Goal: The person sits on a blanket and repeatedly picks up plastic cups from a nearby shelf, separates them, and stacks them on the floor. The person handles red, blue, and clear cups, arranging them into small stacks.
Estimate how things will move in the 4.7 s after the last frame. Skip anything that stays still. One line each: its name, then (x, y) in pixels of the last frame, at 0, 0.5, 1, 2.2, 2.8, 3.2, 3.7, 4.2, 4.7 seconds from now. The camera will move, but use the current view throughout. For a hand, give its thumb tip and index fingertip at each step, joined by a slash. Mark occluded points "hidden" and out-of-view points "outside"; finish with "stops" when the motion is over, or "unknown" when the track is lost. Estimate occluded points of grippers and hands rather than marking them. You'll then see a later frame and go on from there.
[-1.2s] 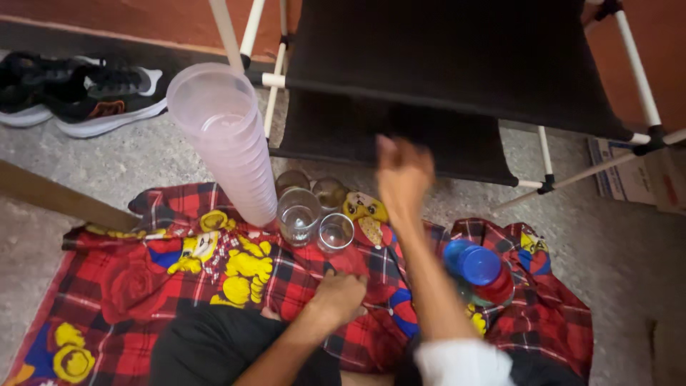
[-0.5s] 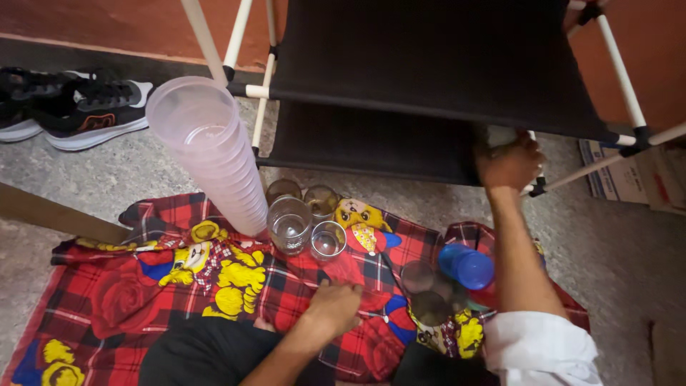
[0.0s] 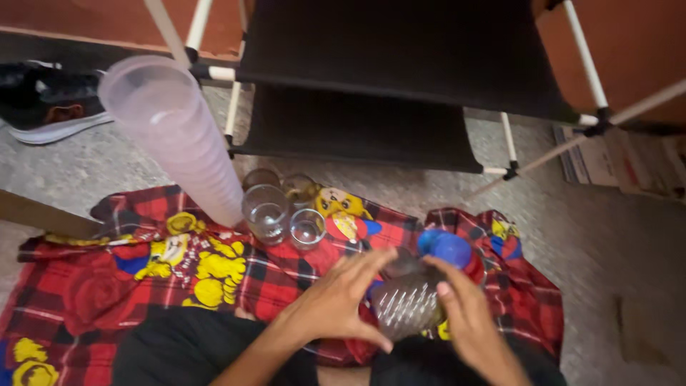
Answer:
clear textured cup: (399, 308) (381, 318) (383, 315) (326, 226) (324, 223) (322, 221) (317, 217) stops
smoky grey textured cup: (416, 301) (393, 312) (396, 312) (405, 289) (402, 288) (400, 291) (401, 290) (417, 280) (432, 288)
left hand: (383, 345)/(388, 257) (387, 342)/(386, 296) (379, 344)/(387, 297) (337, 251)/(309, 201) (329, 250)/(309, 207) (330, 246)/(305, 206) (331, 248)/(312, 213) (357, 253)/(345, 232) (359, 283)/(354, 276)
right hand: (444, 284)/(432, 264) (394, 305)/(398, 286) (397, 323)/(401, 286) (386, 305)/(412, 265) (383, 308)/(405, 265) (382, 308)/(403, 266) (382, 310)/(402, 267) (406, 298)/(432, 260) (439, 313)/(448, 271)

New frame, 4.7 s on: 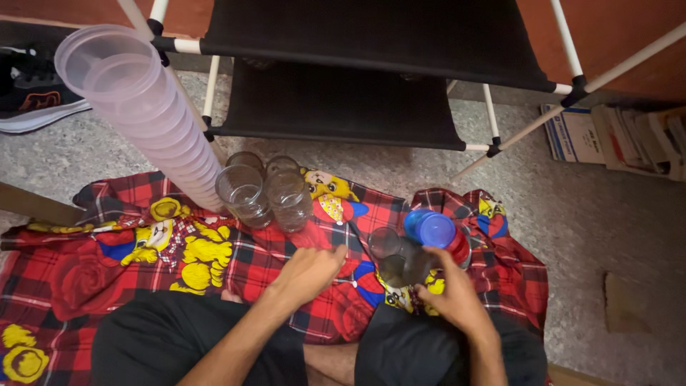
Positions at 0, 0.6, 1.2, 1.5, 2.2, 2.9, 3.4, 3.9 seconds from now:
clear textured cup: (287, 195) (287, 195) (287, 195) (287, 195) (287, 195) (287, 195) (297, 197) (351, 267)
smoky grey textured cup: (412, 265) (396, 272) (391, 275) (390, 276) (388, 275) (371, 276) (378, 265) (376, 272)
left hand: (338, 263)/(334, 256) (333, 280)/(324, 261) (328, 286)/(322, 261) (332, 285)/(325, 263) (348, 262)/(344, 245) (312, 212)/(273, 178) (311, 220)/(280, 173) (353, 283)/(360, 239)
right hand: (418, 289)/(427, 248) (412, 287)/(397, 256) (395, 283)/(396, 255) (391, 281)/(394, 256) (392, 303)/(388, 257) (379, 298)/(373, 257) (378, 290)/(383, 245) (367, 297)/(371, 253)

